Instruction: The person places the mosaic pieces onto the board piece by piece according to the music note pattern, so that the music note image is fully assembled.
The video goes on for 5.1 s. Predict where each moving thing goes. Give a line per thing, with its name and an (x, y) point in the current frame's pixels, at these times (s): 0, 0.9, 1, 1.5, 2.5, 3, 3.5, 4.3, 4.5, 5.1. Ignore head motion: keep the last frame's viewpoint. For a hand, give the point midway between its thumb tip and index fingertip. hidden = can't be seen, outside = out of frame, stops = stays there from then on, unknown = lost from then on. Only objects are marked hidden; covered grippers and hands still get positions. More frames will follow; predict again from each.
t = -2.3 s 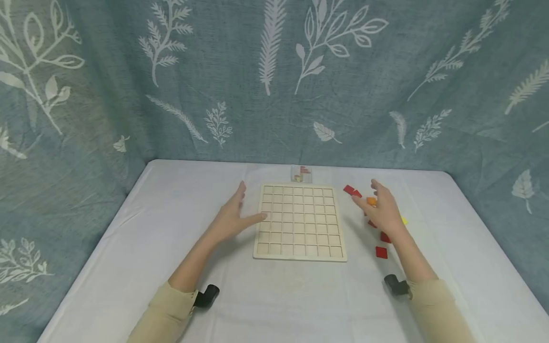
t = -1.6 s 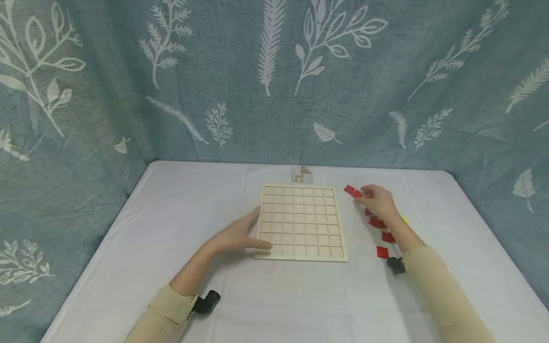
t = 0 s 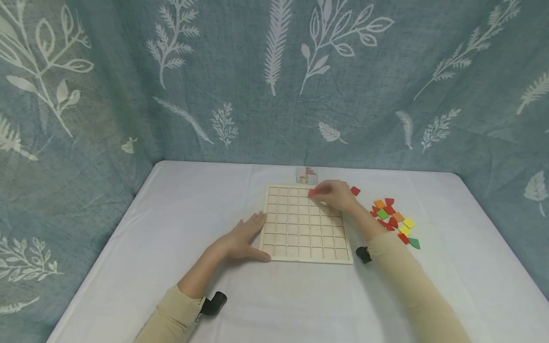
red pointed tile: (374, 213) (374, 213) (374, 213) (374, 211) (328, 193) (313, 192) stops
right hand: (303, 193) (298, 188) (306, 186) (357, 210) (314, 195) (300, 191) (322, 178) (303, 193) (302, 192) (309, 185)

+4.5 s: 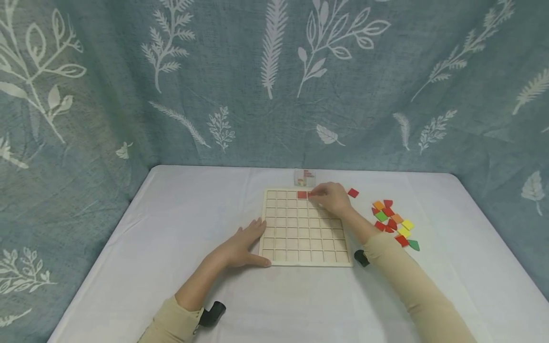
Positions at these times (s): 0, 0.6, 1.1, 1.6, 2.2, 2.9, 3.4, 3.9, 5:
red square tile: (353, 192) (353, 192) (353, 193) (353, 193) (352, 193) (318, 195) (306, 203) stops
right hand: (300, 195) (307, 188) (336, 187) (343, 193) (342, 193) (308, 195) (296, 202) (292, 203) (377, 209)

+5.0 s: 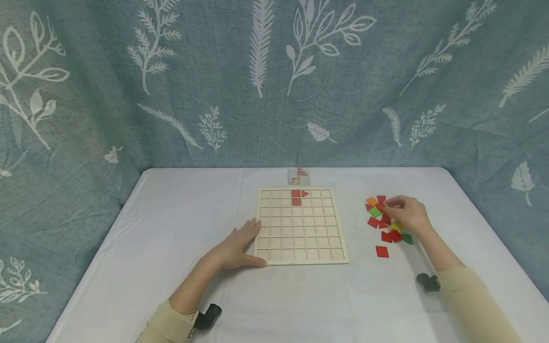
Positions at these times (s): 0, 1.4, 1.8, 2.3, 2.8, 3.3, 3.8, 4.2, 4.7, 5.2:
red square tile: (382, 207) (356, 198) (323, 200) (308, 202) stops
red pointed tile: (369, 207) (369, 207) (369, 207) (369, 207) (369, 207) (369, 207) (369, 207) (367, 205) (364, 202) (352, 199)
right hand: (370, 204) (344, 199) (313, 201) (297, 202) (299, 199) (338, 194) (357, 205) (353, 205) (350, 204) (339, 200)

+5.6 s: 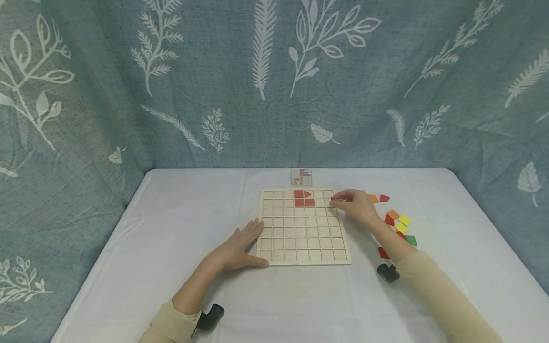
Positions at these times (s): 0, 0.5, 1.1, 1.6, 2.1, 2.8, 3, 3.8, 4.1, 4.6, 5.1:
red pointed tile: (334, 199) (321, 200) stops
red square tile: (377, 224) (377, 224) (377, 224) (377, 224) (377, 224) (377, 224) (376, 225) (374, 223) (350, 214) (308, 215) (299, 212)
right hand: (320, 201) (307, 201) (306, 201) (308, 201) (325, 195) (363, 207) (363, 218) (361, 221) (339, 215) (299, 215) (290, 212)

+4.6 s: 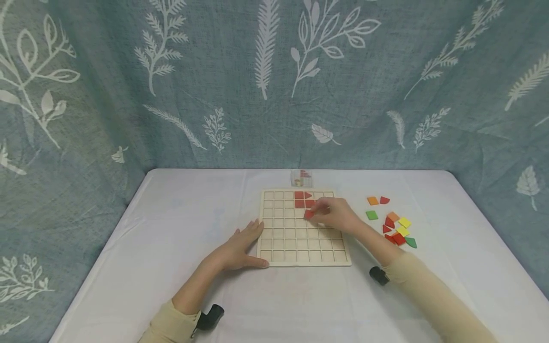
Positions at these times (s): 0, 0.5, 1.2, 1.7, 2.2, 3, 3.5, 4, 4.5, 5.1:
red square tile: (398, 239) (398, 239) (398, 239) (398, 239) (399, 238) (400, 237) (397, 238) (398, 236) (376, 227) (324, 214)
right hand: (299, 215) (291, 211) (336, 204) (369, 203) (383, 227) (382, 236) (381, 230) (381, 236) (359, 225) (309, 215)

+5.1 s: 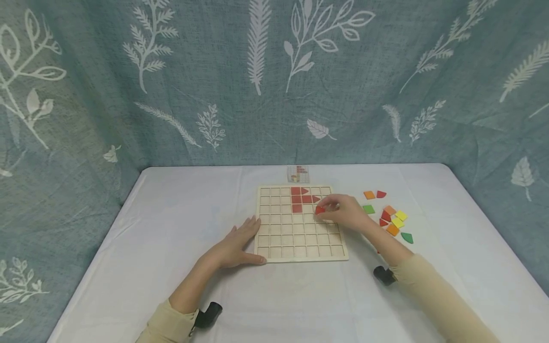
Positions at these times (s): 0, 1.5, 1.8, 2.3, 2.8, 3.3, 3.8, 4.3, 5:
red square tile: (320, 210) (307, 207) stops
red square tile: (382, 248) (382, 248) (382, 248) (382, 248) (382, 248) (382, 248) (382, 248) (382, 249) (348, 223)
right hand: (305, 211) (296, 205) (297, 205) (298, 205) (352, 197) (373, 202) (372, 218) (371, 246) (339, 224)

